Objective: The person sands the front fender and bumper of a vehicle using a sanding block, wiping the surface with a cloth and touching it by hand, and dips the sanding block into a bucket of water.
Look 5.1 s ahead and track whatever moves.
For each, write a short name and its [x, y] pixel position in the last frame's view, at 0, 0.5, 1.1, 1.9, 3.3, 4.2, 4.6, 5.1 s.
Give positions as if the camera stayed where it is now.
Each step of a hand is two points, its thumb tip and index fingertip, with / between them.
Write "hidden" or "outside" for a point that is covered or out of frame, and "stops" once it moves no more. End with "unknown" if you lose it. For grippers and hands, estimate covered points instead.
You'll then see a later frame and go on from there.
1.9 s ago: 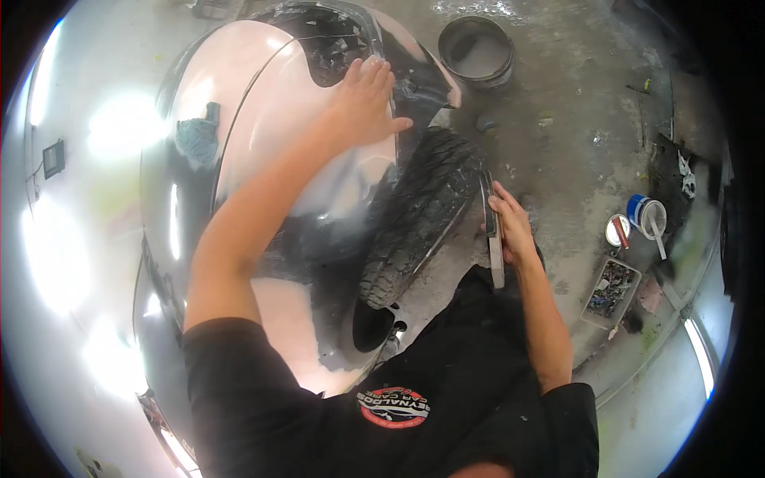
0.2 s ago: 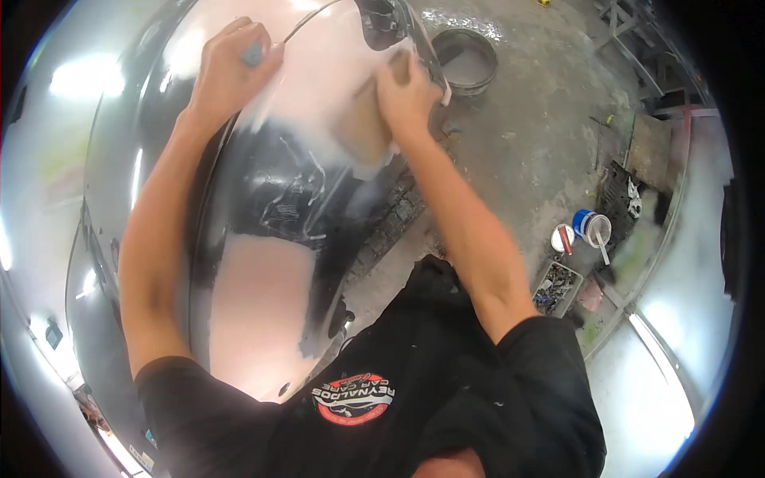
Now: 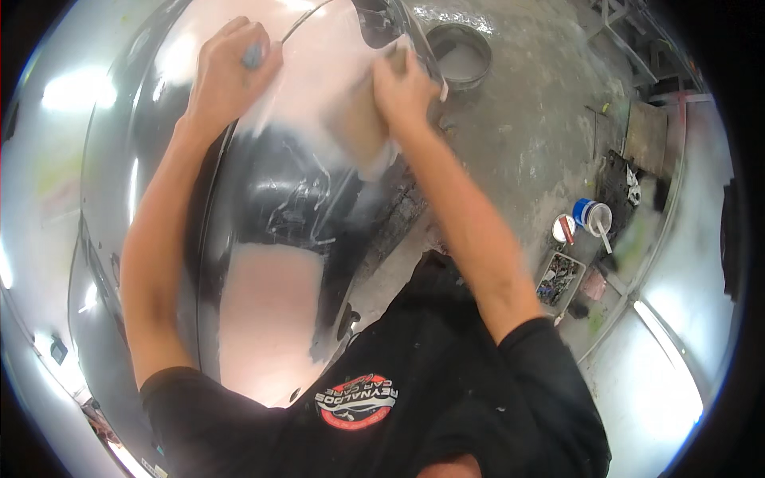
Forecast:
brown sanding block: [371, 112] [373, 104] [368, 119] [361, 95] [373, 131] [377, 78] [372, 90] [361, 154]
blue-green cloth: [252, 55] [259, 53] [254, 52] [264, 49] [241, 65] [250, 58] [255, 55] [247, 61]
right hand: [370, 72]/[409, 57] [372, 71]/[409, 61] [365, 72]/[408, 59] [359, 60]/[406, 50] [376, 75]/[407, 70] [388, 42]/[413, 50] [377, 53]/[410, 54] [359, 113]/[402, 92]

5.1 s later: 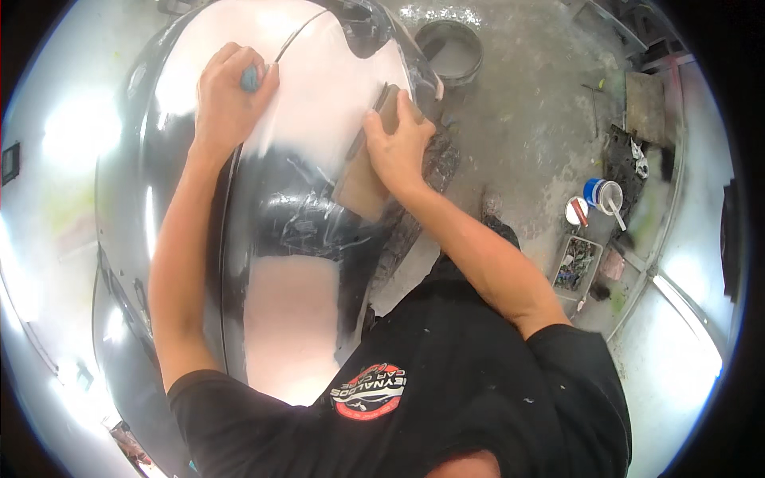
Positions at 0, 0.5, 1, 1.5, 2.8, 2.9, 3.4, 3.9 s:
brown sanding block: [372, 158] [366, 113] [362, 108] [371, 154] [370, 99] [368, 97] [361, 154] [363, 120]
blue-green cloth: [250, 78] [257, 65] [258, 69] [248, 74] [260, 71] [260, 71] [239, 68] [241, 56]
left hand: [272, 65]/[251, 75] [279, 55]/[258, 63] [280, 59]/[262, 66] [271, 62]/[250, 70] [282, 60]/[262, 66] [284, 62]/[267, 67] [261, 53]/[241, 61] [270, 35]/[240, 21]
right hand: [366, 118]/[405, 93] [360, 65]/[404, 49] [359, 64]/[399, 51] [363, 100]/[405, 82] [370, 56]/[406, 43] [371, 59]/[411, 48] [351, 102]/[396, 78] [359, 73]/[401, 57]

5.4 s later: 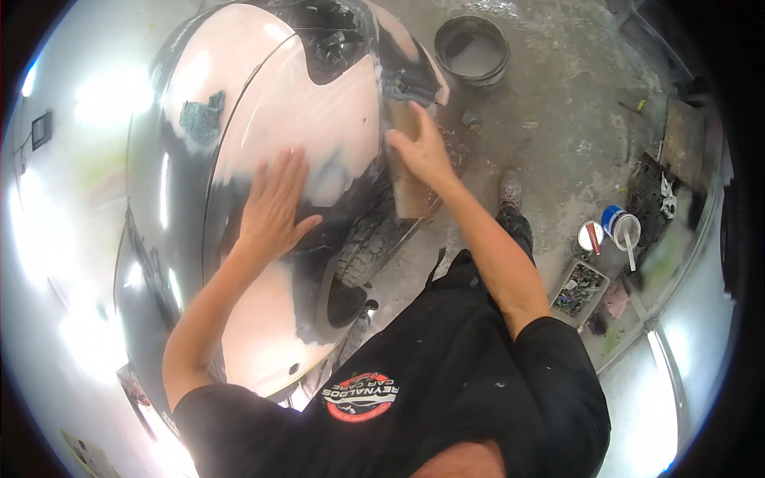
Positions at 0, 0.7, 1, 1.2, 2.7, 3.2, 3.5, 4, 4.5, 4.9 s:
brown sanding block: [409, 161] [389, 159] [426, 171] [495, 194] [455, 220] [369, 158] [369, 102] [381, 87] [362, 153] [364, 142]
blue-green cloth: [201, 121] [215, 107] [177, 146] [183, 159] [183, 159] [183, 159] [183, 159] [210, 133] [206, 124] [211, 141]
left hand: [318, 218]/[303, 158] [236, 93]/[221, 83] [191, 134]/[169, 131] [307, 243]/[276, 190] [390, 124]/[367, 70] [304, 205]/[289, 150] [210, 137]/[184, 115] [230, 116]/[216, 114] [220, 108]/[208, 121] [223, 120]/[217, 132]
right hand: [389, 134]/[411, 105] [363, 140]/[388, 104] [402, 148]/[419, 117] [489, 163]/[502, 143] [444, 186]/[446, 168] [350, 169]/[372, 127] [349, 97]/[375, 64] [352, 69]/[376, 44] [344, 162]/[367, 117] [348, 149]/[370, 103]

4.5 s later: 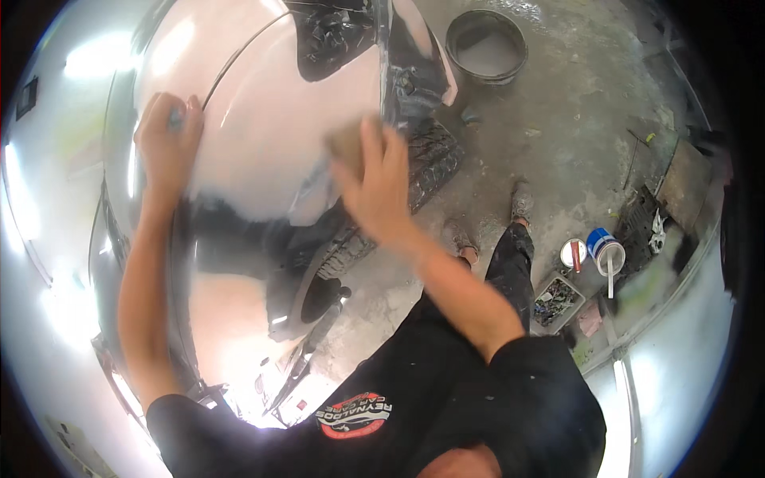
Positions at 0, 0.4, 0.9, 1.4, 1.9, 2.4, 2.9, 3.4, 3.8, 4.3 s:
brown sanding block: [356, 161] [361, 148] [349, 139] [373, 92] [365, 109] [363, 76] [359, 109] [409, 65] [504, 47] [534, 18]
blue-green cloth: [176, 117] [181, 140] [188, 134] [188, 123] [186, 132] [181, 130] [181, 127] [209, 119] [217, 124] hidden
left hand: [195, 95]/[179, 112] [197, 111]/[188, 126] [202, 102]/[191, 121] [207, 93]/[194, 111] [202, 102]/[192, 119] [202, 100]/[192, 113] [201, 94]/[191, 113] [218, 90]/[202, 103] [220, 93]/[201, 104] [441, 90]/[441, 78]
right hand: [334, 167]/[368, 120] [341, 153]/[373, 103] [326, 145]/[353, 93] [340, 64]/[391, 37] [340, 103]/[382, 72] [334, 67]/[387, 38] [325, 85]/[380, 48] outside/[389, 13] [470, 7]/[481, 30] outside/[505, 8]

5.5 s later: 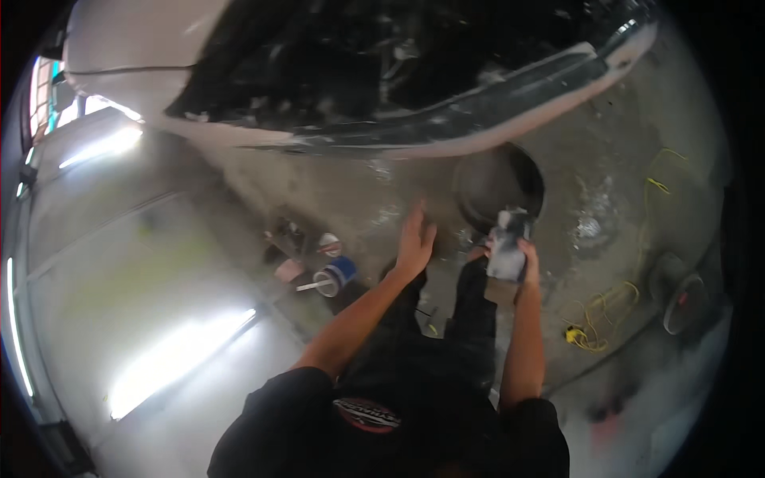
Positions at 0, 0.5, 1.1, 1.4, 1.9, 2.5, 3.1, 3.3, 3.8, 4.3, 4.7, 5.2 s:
brown sanding block: [507, 256] [515, 235] [495, 169] [491, 165] [508, 175] [499, 180] [563, 206] [530, 215] [299, 122] [304, 134] [286, 129] [185, 1]
left hand: [428, 226]/[423, 208] [421, 368]/[420, 364] [486, 210]/[486, 204] [487, 177]/[487, 173] [489, 172]/[489, 160] [297, 137]/[241, 102] [280, 125]/[226, 117] [286, 121]/[230, 110] [300, 82]/[266, 67] [298, 82]/[272, 70] [300, 85]/[271, 72] [279, 75]/[256, 67]
right hand: [529, 246]/[505, 230] [525, 198]/[506, 205] [485, 175]/[505, 162] [477, 175]/[493, 159] [494, 175]/[510, 167] [486, 175]/[504, 171] [552, 192]/[575, 179] [516, 205]/[542, 189] [332, 107]/[258, 121] [313, 114]/[254, 127] [290, 110]/[233, 128] [196, 86]/[179, 62]

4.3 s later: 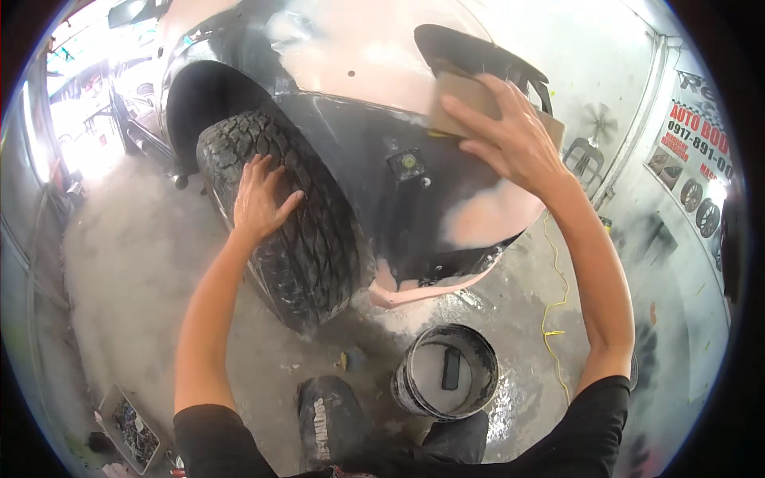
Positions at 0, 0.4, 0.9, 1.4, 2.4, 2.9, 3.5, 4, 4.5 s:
brown sanding block: [490, 117] [483, 106] [399, 35] [422, 52] [481, 108] [480, 112] [433, 67] [428, 73] [453, 87]
left hand: [300, 193]/[282, 167] [298, 197]/[279, 168] [266, 188]/[252, 164] [281, 195]/[254, 150] [286, 187]/[258, 129] [284, 185]/[262, 159] [284, 190]/[262, 163] [281, 188]/[263, 159] [278, 193]/[260, 165]
right hand: [456, 134]/[435, 98] [442, 121]/[419, 84] [319, 69]/[322, 51] [352, 76]/[348, 48] [431, 113]/[413, 78] [443, 122]/[424, 87] [400, 96]/[377, 61] [389, 104]/[361, 71] [423, 110]/[398, 74]

